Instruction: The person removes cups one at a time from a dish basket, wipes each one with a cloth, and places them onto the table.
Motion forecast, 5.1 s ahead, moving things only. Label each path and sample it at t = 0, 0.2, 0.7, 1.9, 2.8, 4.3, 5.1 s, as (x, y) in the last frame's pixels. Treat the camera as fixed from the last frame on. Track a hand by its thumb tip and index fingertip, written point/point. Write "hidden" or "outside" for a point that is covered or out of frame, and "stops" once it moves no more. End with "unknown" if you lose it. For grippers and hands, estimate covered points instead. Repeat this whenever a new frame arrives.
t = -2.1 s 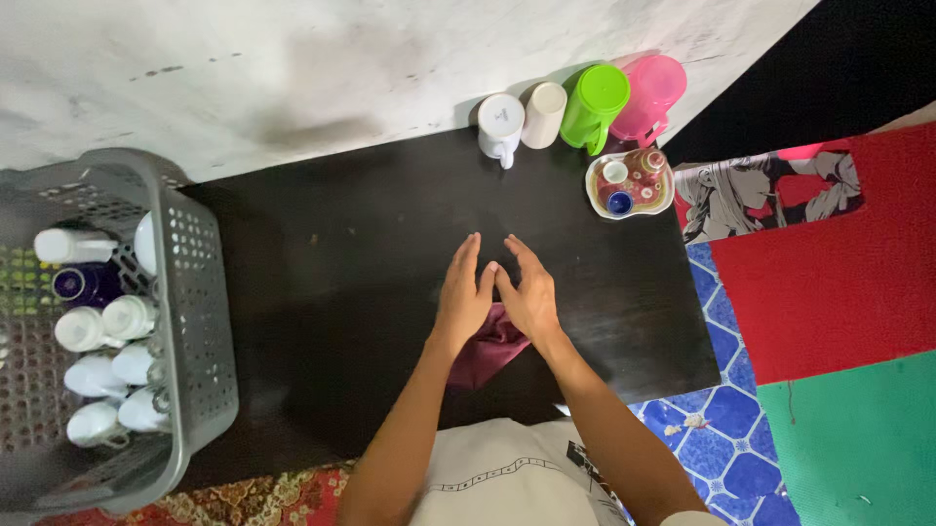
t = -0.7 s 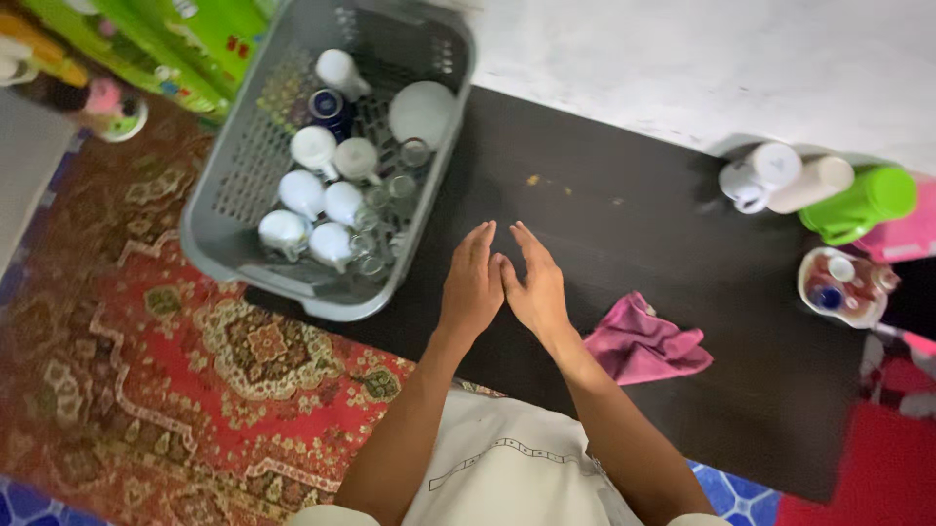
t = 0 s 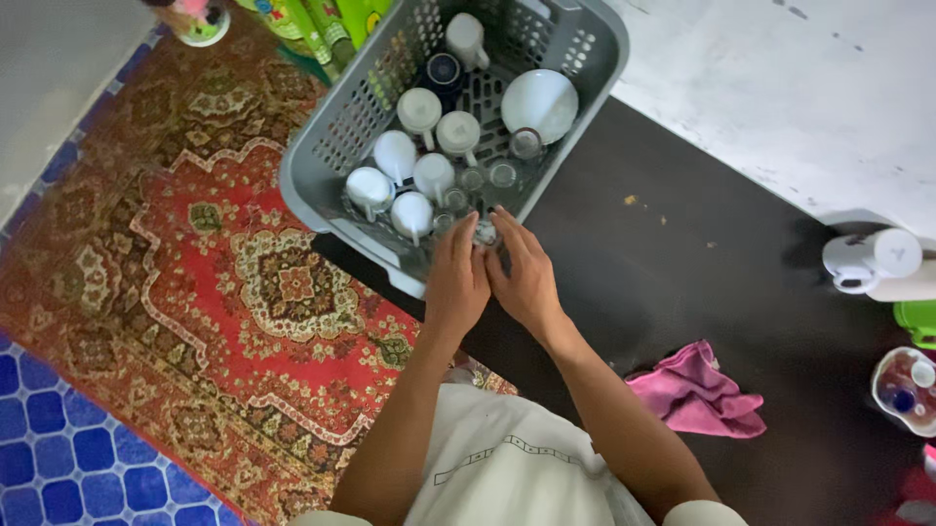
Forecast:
white mug with printed logo: (467, 38) (467, 38) (467, 38) (473, 66) (499, 103) (701, 356) (705, 381)
maroon-pink cloth: (696, 396) (696, 396) (696, 396) (696, 396) (696, 396) (719, 408) (685, 391)
left hand: (480, 248)/(474, 214) (475, 239)/(467, 207) (476, 164)/(466, 127) (471, 103)/(459, 68) (488, 138)/(481, 81) (687, 326)/(689, 311) (699, 354)/(694, 340)
right hand: (488, 250)/(494, 215) (482, 244)/(488, 208) (487, 165)/(491, 129) (469, 94)/(479, 46) (486, 134)/(511, 75) (753, 395)/(746, 386) (674, 412)/(681, 417)

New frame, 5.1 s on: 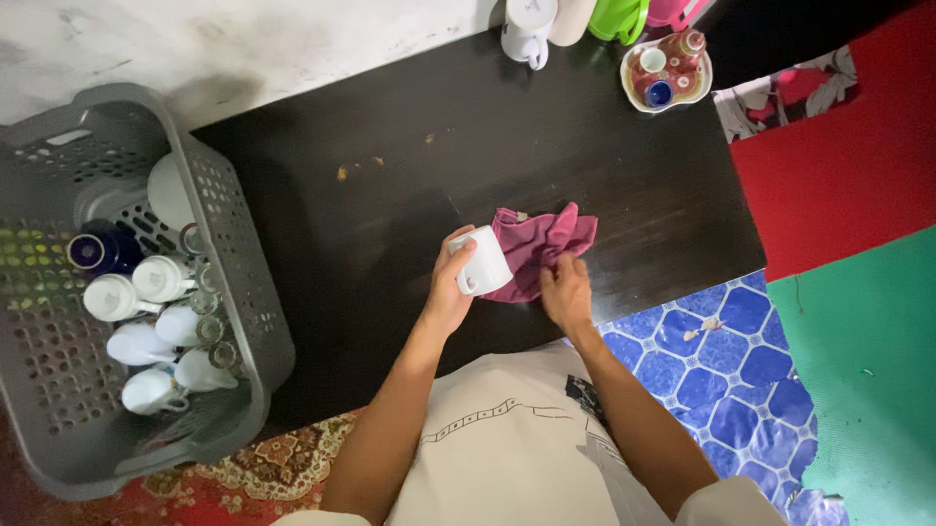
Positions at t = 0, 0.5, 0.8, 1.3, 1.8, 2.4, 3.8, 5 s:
white mug with printed logo: (483, 262) (463, 251) (449, 252) (438, 260) (440, 264) (429, 260) (428, 234) (424, 250)
maroon-pink cloth: (535, 250) (515, 237) (478, 264) (451, 257) (452, 234) (443, 263) (432, 254) (435, 256)
left hand: (468, 243)/(473, 227) (413, 226)/(456, 216) (403, 229)/(443, 216) (392, 238)/(435, 223) (396, 235)/(436, 220) (395, 225)/(447, 222) (382, 228)/(430, 205) (391, 226)/(437, 227)
right hand: (546, 270)/(555, 267) (540, 267)/(533, 232) (479, 276)/(483, 278) (445, 278)/(458, 227) (446, 226)/(455, 218) (437, 291)/(453, 220) (411, 286)/(463, 219) (416, 280)/(450, 223)

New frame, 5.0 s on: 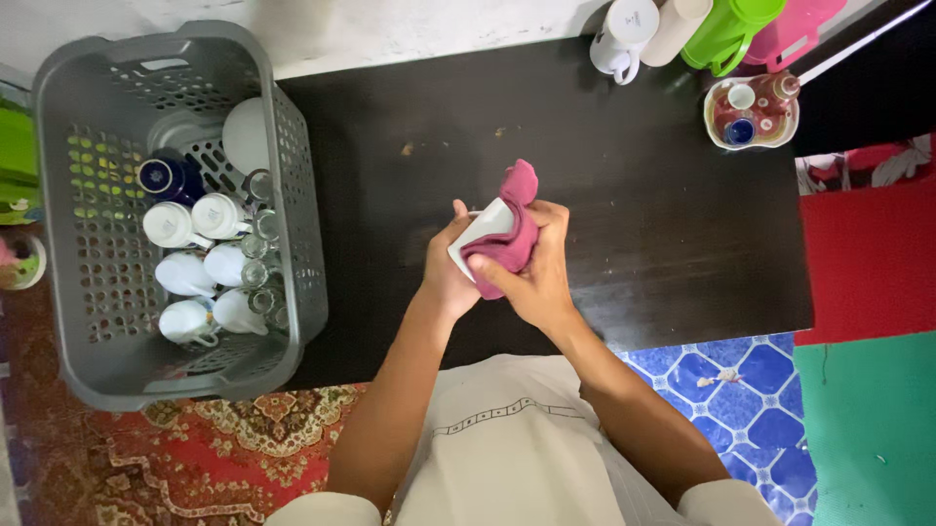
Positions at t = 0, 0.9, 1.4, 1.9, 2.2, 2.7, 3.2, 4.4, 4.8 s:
white mug with printed logo: (481, 234) (498, 247) (487, 228) (494, 240) (500, 236) (480, 216) (484, 227) (476, 230) (488, 228)
maroon-pink cloth: (507, 238) (534, 242) (509, 241) (529, 245) (529, 251) (507, 231) (525, 224) (517, 231) (533, 241)
left hand: (453, 205)/(498, 214) (467, 247)/(502, 203) (443, 242)/(497, 202) (436, 236)/(500, 200) (452, 231)/(503, 194) (428, 225)/(467, 188) (440, 229)/(468, 220) (450, 218)/(469, 208) (446, 225)/(466, 210)
right hand: (474, 260)/(517, 210) (547, 209)/(541, 219) (468, 263)/(526, 219) (539, 210)/(539, 221) (544, 202)/(539, 201) (461, 254)/(520, 203) (517, 213)/(527, 208) (493, 227)/(525, 203) (546, 197)/(542, 194)

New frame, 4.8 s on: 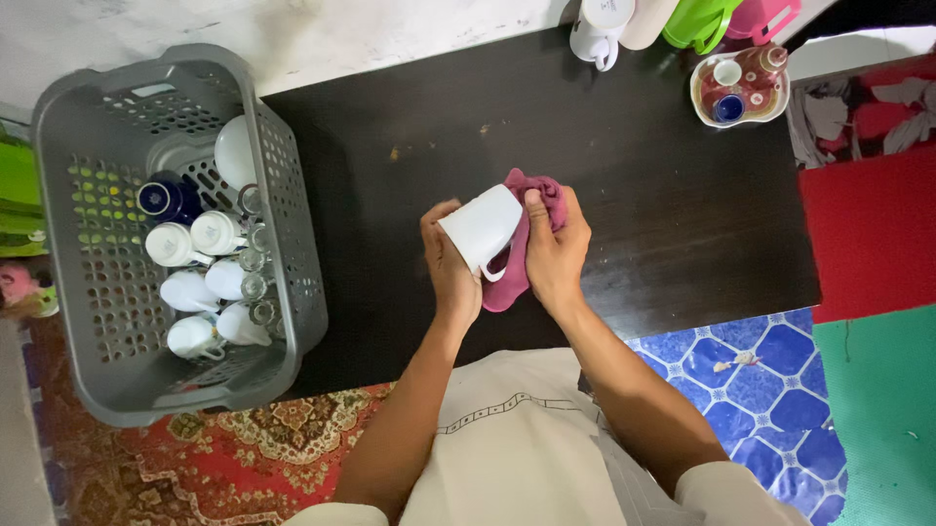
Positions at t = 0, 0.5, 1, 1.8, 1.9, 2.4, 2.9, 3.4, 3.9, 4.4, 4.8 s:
white mug with printed logo: (480, 228) (465, 207) (474, 223) (460, 233) (463, 235) (482, 245) (471, 243) (478, 243) (471, 230) (471, 211) (492, 231)
maroon-pink cloth: (522, 238) (484, 229) (512, 251) (521, 279) (522, 274) (527, 281) (520, 280) (512, 275) (514, 268) (495, 292) (517, 274)
left hand: (437, 227)/(456, 212) (457, 224)/(456, 213) (435, 218)/(456, 222) (442, 233)/(457, 189) (442, 231)/(463, 191) (479, 231)/(492, 203) (460, 223)/(478, 198) (461, 221)/(492, 195) (433, 215)/(456, 172) (433, 215)/(441, 172) (437, 219)/(461, 220)
right hand: (531, 193)/(529, 190) (445, 273)/(509, 193) (515, 203)/(516, 205) (504, 248)/(504, 241) (510, 253)/(510, 242) (483, 267)/(507, 223) (495, 259)/(489, 232) (507, 232)/(507, 221) (515, 210)/(507, 213) (507, 245)/(501, 230) (524, 227)/(525, 208)

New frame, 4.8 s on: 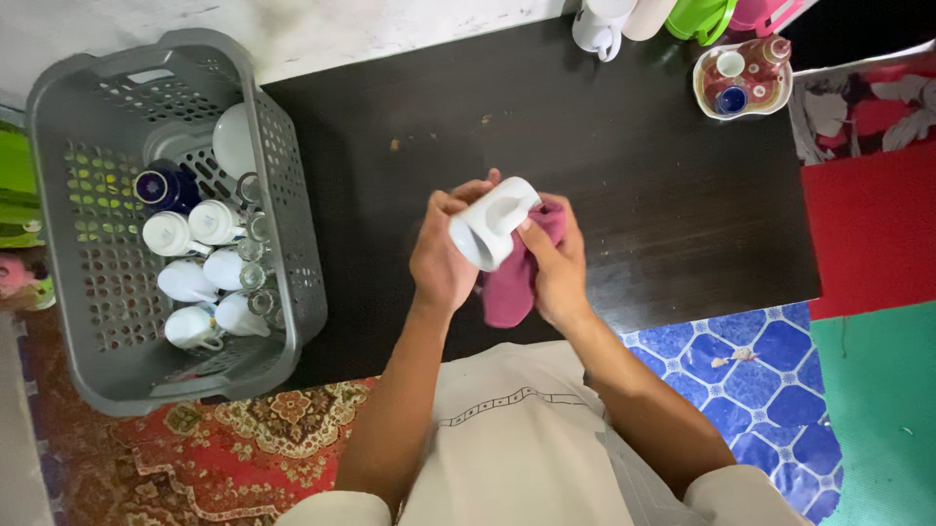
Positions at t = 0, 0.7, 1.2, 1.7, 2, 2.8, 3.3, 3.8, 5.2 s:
white mug with printed logo: (493, 222) (478, 234) (480, 240) (480, 235) (468, 228) (491, 228) (480, 218) (483, 232) (493, 234)
maroon-pink cloth: (518, 266) (513, 254) (521, 260) (518, 256) (501, 255) (527, 251) (504, 251) (522, 255) (548, 237)
left hand: (437, 210)/(462, 211) (466, 210)/(488, 191) (469, 216)/(496, 195) (455, 207)/(485, 188) (441, 211)/(483, 198) (463, 209)/(487, 187) (430, 205)/(482, 201) (442, 205)/(487, 205) (513, 272)/(485, 206)
right hand: (526, 219)/(527, 199) (483, 268)/(497, 201) (491, 253)/(500, 210) (502, 225)/(504, 192) (467, 276)/(498, 188) (530, 206)/(525, 199) (468, 258)/(519, 200) (532, 204)/(531, 214) (556, 251)/(537, 221)

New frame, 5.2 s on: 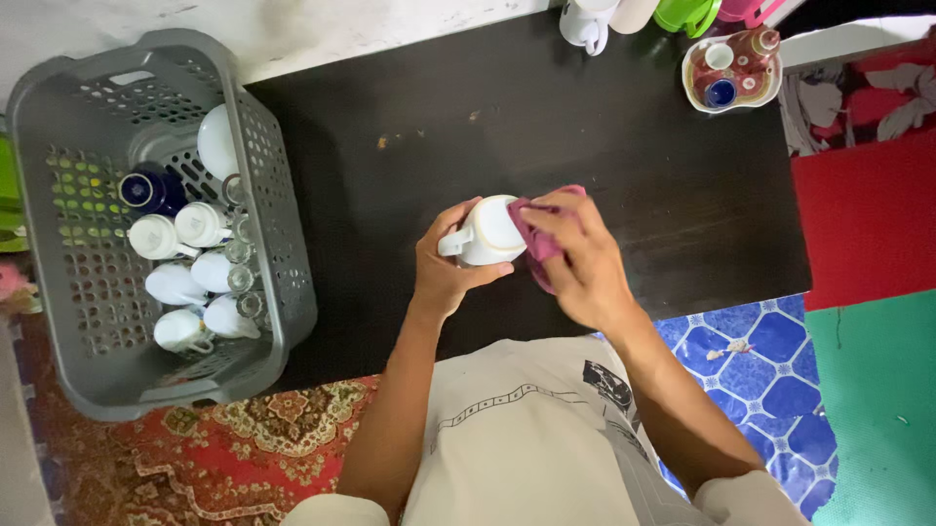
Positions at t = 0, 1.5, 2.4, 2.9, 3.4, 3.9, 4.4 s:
white mug with printed logo: (488, 231) (492, 245) (501, 242) (471, 219) (467, 223) (476, 220) (474, 209)
maroon-pink cloth: (543, 234) (535, 240) (556, 226) (525, 248) (561, 196) (516, 270) (469, 259)
left hand: (509, 269)/(479, 202) (508, 285)/(497, 219) (504, 261)/(500, 213) (456, 218)/(453, 196) (432, 205)/(465, 195) (442, 202)/(477, 199) (443, 201)/(488, 212)
right hand: (552, 248)/(531, 218) (536, 283)/(498, 259) (555, 257)/(534, 211) (529, 272)/(529, 232) (522, 254)/(533, 238) (525, 239)/(539, 235) (463, 304)/(463, 243)

